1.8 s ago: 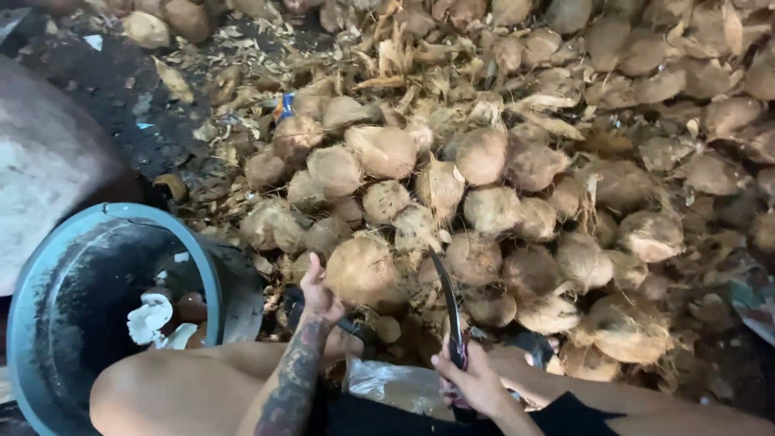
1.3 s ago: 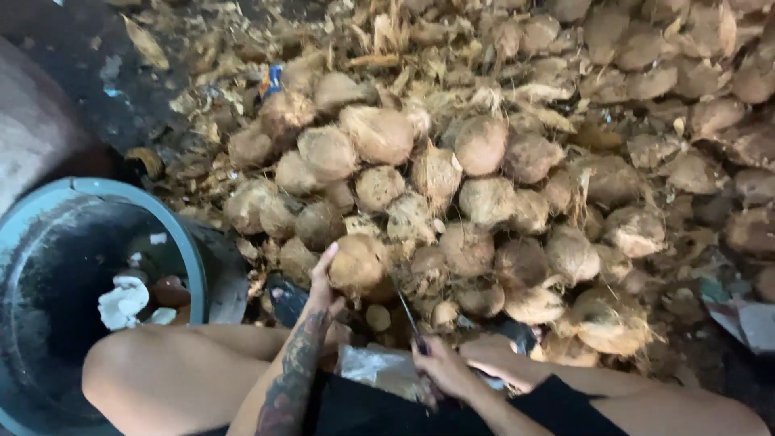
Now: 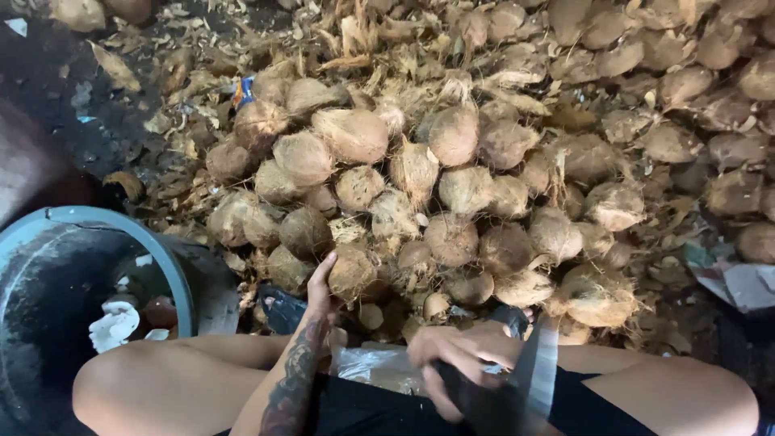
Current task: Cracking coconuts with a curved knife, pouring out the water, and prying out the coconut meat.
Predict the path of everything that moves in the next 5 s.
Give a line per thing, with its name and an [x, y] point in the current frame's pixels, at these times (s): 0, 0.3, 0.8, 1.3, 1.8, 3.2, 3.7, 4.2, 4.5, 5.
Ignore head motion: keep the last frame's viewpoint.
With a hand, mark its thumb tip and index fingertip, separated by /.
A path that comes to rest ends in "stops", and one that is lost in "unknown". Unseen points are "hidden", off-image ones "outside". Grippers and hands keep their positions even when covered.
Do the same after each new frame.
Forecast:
curved knife with dark handle: [533, 381] [411, 314] [426, 319] [405, 325] [416, 329] [567, 386] [489, 287] [433, 319] [397, 326] [403, 334]
left hand: [332, 253]/[344, 253] [338, 255]/[354, 255] [310, 247]/[346, 246] [321, 252]/[349, 250] [319, 248]/[350, 248] [323, 253]/[343, 254] [323, 253]/[343, 252] [333, 257]/[355, 260] [318, 252]/[346, 250] [310, 249]/[336, 247]
right hand: [418, 356]/[412, 353] [407, 357]/[414, 356] [418, 343]/[423, 345] [408, 361]/[408, 361] [411, 355]/[413, 358] [406, 338]/[408, 344] [425, 349]/[428, 355] [418, 350]/[419, 357] [402, 359]/[403, 363] [397, 329]/[399, 332]

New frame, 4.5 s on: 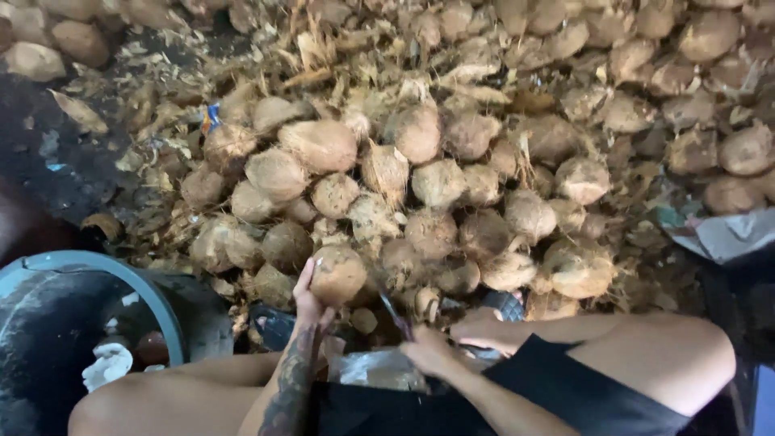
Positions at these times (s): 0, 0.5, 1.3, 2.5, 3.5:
curved knife with dark handle: [397, 317] [406, 326] [429, 312] [381, 327] [386, 315]
brown coconut with white flesh: [337, 275] [335, 268] [327, 264] [314, 259] [337, 275]
left hand: [310, 258]/[337, 252] [302, 256]/[327, 251] [287, 262]/[318, 246] [290, 248]/[319, 243] [307, 253]/[336, 253]
right hand: [406, 349]/[407, 353] [399, 322]/[402, 325] [418, 335]/[419, 342] [393, 384]/[405, 376] [403, 356]/[401, 337]

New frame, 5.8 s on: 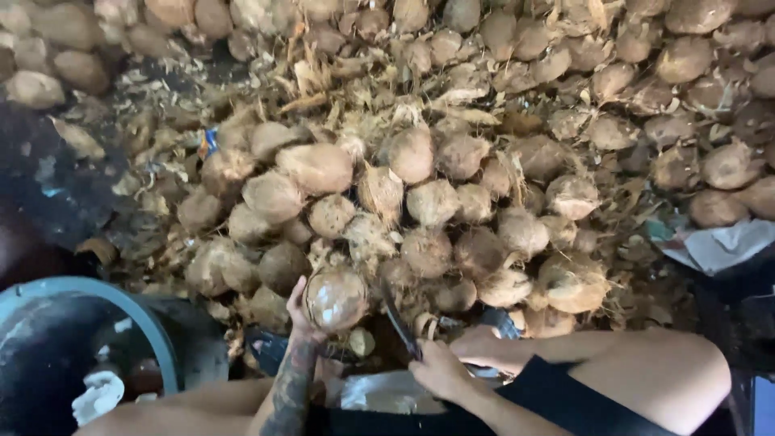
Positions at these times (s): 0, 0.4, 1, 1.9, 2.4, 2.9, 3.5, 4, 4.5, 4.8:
curved knife with dark handle: [403, 333] [380, 325] [449, 379] [392, 338] [314, 366] outside outside outside outside outside
brown coconut with white flesh: [335, 299] [337, 289] [330, 283] [332, 286] [91, 319] outside outside outside outside outside
left hand: [307, 276]/[337, 270] [313, 278]/[333, 272] [300, 279]/[313, 274] [299, 269]/[326, 259] [0, 375]/[86, 282] outside outside outside outside outside
right hand: [414, 361]/[415, 365] [402, 366]/[401, 346] [401, 377]/[405, 379] [388, 382]/[392, 379] outside/[352, 433] outside outside outside outside outside

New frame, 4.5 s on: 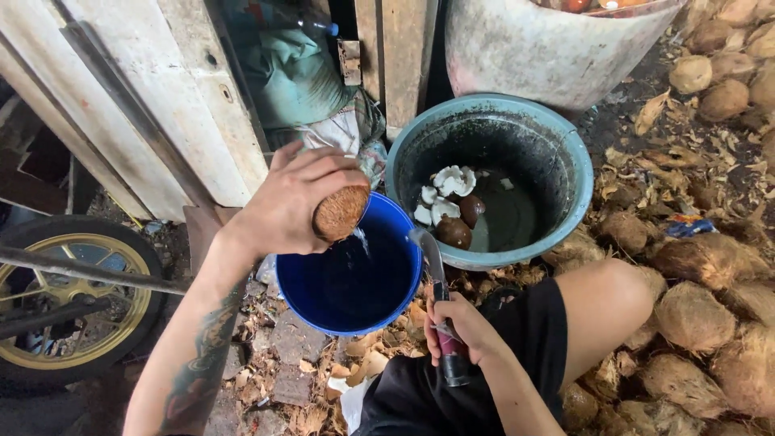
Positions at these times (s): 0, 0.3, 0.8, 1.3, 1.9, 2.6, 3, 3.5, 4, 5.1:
curved knife with dark handle: [438, 288] [437, 291] [630, 391] outside outside outside outside outside outside outside
brown coconut with white flesh: [338, 206] [339, 195] [468, 126] [612, 347] [589, 391] [579, 375] [594, 382] [595, 383] [586, 377] [581, 380]
left hand: [332, 247]/[366, 181] [344, 236]/[348, 159] [417, 115]/[482, 83] [615, 312]/[632, 346] [603, 372]/[608, 383] [608, 349]/[599, 381] [615, 337]/[612, 380] [625, 361]/[610, 387] [609, 355]/[601, 378] [601, 354]/[599, 377]
right hand: [430, 323]/[438, 321] [418, 320]/[432, 321] [543, 409]/[570, 417] outside outside outside outside outside outside outside

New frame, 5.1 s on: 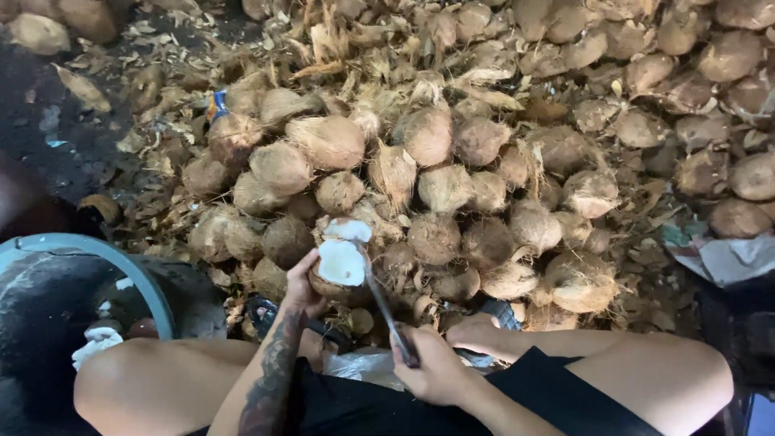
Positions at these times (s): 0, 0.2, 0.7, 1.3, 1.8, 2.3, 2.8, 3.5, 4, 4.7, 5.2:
curved knife with dark handle: [387, 315] [443, 304] [385, 311] [423, 296] [400, 306] [417, 314] [415, 311] [502, 377] [500, 378] [378, 302] [527, 400]
brown coconut with white flesh: [339, 268] [333, 258] [340, 265] [329, 257] [327, 255] [328, 257] [328, 253] [327, 259] [329, 263] stops
left hand: [315, 250]/[340, 248] [302, 238]/[336, 237] [316, 246]/[343, 249] [300, 238]/[332, 237] [295, 241]/[326, 236] [297, 246]/[321, 245] [301, 237]/[332, 236] [302, 236]/[337, 242] [305, 239]/[335, 243] [307, 248]/[327, 248] [313, 240]/[337, 243]
right hand: [397, 361]/[403, 362] [410, 370]/[427, 366] [396, 354]/[408, 362] [423, 344]/[418, 352] [407, 347]/[409, 346] [411, 334]/[411, 334] [410, 333]/[411, 337] [420, 352]/[413, 347] [416, 379]/[409, 379] [402, 346]/[397, 344] [409, 363]/[411, 351]

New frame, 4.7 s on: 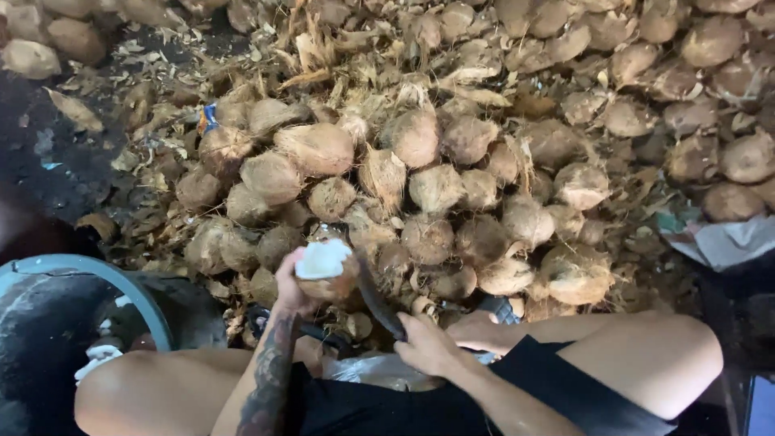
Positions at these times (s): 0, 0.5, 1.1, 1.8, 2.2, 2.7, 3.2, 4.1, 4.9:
curved knife with dark handle: [378, 303] [529, 390] [385, 314] [409, 319] [454, 273] [505, 366] [495, 403] [418, 293] [390, 301]
left hand: [305, 254]/[325, 252] [310, 246]/[334, 247] [320, 254]/[336, 256] [307, 239]/[324, 254] [300, 246]/[330, 240] [316, 265]/[324, 243] [325, 278]/[335, 257] [324, 271]/[330, 245] [331, 277]/[338, 253]
right hand: [404, 345]/[399, 343] [411, 361]/[412, 349] [393, 321]/[399, 328] [407, 340]/[406, 342] [414, 334]/[428, 336] [418, 365]/[426, 379] [410, 367]/[409, 363] [416, 336]/[419, 333] [408, 340]/[404, 333]

